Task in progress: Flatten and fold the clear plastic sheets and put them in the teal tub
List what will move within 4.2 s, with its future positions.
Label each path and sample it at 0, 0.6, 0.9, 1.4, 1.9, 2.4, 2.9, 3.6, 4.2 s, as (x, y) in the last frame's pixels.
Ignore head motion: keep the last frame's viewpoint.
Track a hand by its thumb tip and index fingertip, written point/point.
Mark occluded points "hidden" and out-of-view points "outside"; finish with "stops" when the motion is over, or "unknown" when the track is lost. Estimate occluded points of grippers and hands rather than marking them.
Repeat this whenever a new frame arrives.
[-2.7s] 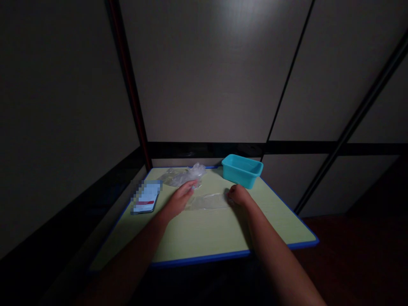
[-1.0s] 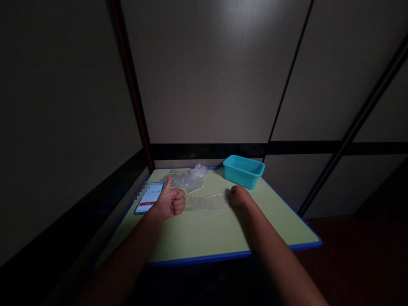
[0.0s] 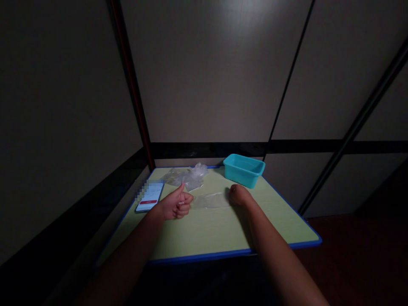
left hand: (186, 184)/(182, 202) (184, 181)/(203, 188) (184, 187)/(203, 187) (181, 182)/(194, 181) (180, 179)/(173, 186) (171, 174)/(186, 182) (171, 174)/(194, 175) (173, 175)/(196, 176) (174, 175)/(169, 187)

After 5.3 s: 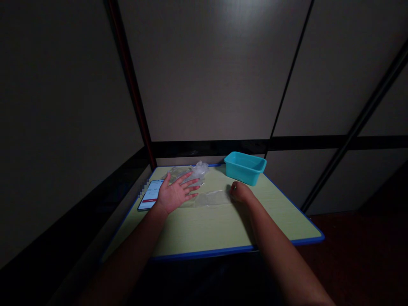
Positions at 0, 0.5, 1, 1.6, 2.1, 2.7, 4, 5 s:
left hand: (172, 172)/(192, 173) (173, 173)/(193, 174) (181, 178)/(176, 186) (175, 174)/(198, 179) (208, 210)/(211, 196) (209, 213)/(212, 198) (215, 209)/(211, 189) (217, 208)/(208, 193)

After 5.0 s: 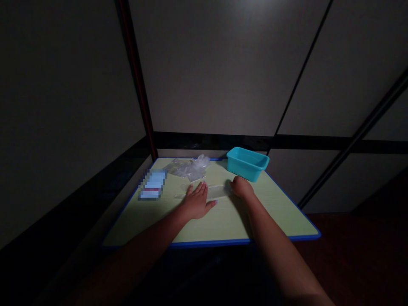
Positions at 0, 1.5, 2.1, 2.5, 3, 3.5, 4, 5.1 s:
flattened clear plastic sheet: (212, 192) (212, 188) (215, 187) (216, 187) (216, 188) (217, 189) stops
left hand: (217, 201)/(209, 187) (218, 203)/(210, 187) (225, 201)/(211, 186) (223, 200)/(212, 186) (224, 201)/(213, 186) (223, 200)/(215, 185) (227, 206)/(216, 186) (238, 213)/(221, 188)
right hand: (230, 183)/(233, 185) (230, 175)/(230, 178) (233, 175)/(233, 178) (233, 175)/(234, 179) (233, 176)/(233, 179) (232, 176)/(233, 179) (232, 175)/(233, 179) (228, 171)/(231, 176)

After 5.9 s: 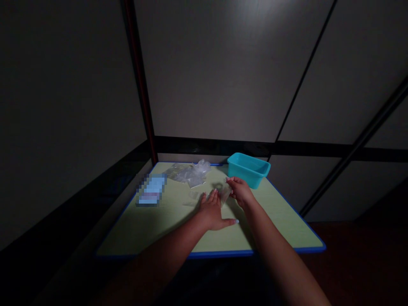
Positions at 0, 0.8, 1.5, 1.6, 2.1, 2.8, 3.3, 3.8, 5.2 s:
flattened clear plastic sheet: (220, 194) (221, 193) (220, 192) (220, 191) (217, 189) (206, 194) (207, 194) (209, 192) (207, 196)
left hand: (238, 222)/(223, 194) (237, 221)/(222, 194) (236, 220)/(221, 194) (235, 220)/(222, 194) (232, 220)/(223, 197) (232, 220)/(224, 202) (235, 216)/(222, 196) (232, 213)/(223, 193) (204, 178)/(204, 189)
right hand: (225, 178)/(229, 183) (238, 173)/(222, 176) (239, 178)/(223, 173) (238, 178)/(222, 173) (229, 176)/(218, 173) (233, 174)/(216, 168) (220, 183)/(221, 185) (219, 185)/(216, 181) (215, 191)/(220, 194)

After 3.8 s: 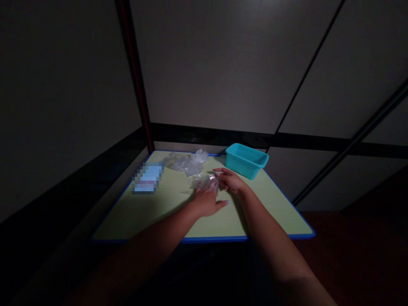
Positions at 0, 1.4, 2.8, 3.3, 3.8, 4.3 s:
left hand: (229, 202)/(220, 182) (201, 168)/(202, 178) (195, 177)/(193, 177) (196, 176)/(193, 175) (210, 185)/(212, 178) (211, 187)/(212, 179)
right hand: (216, 175)/(214, 171) (212, 181)/(217, 183) (212, 183)/(212, 183) stops

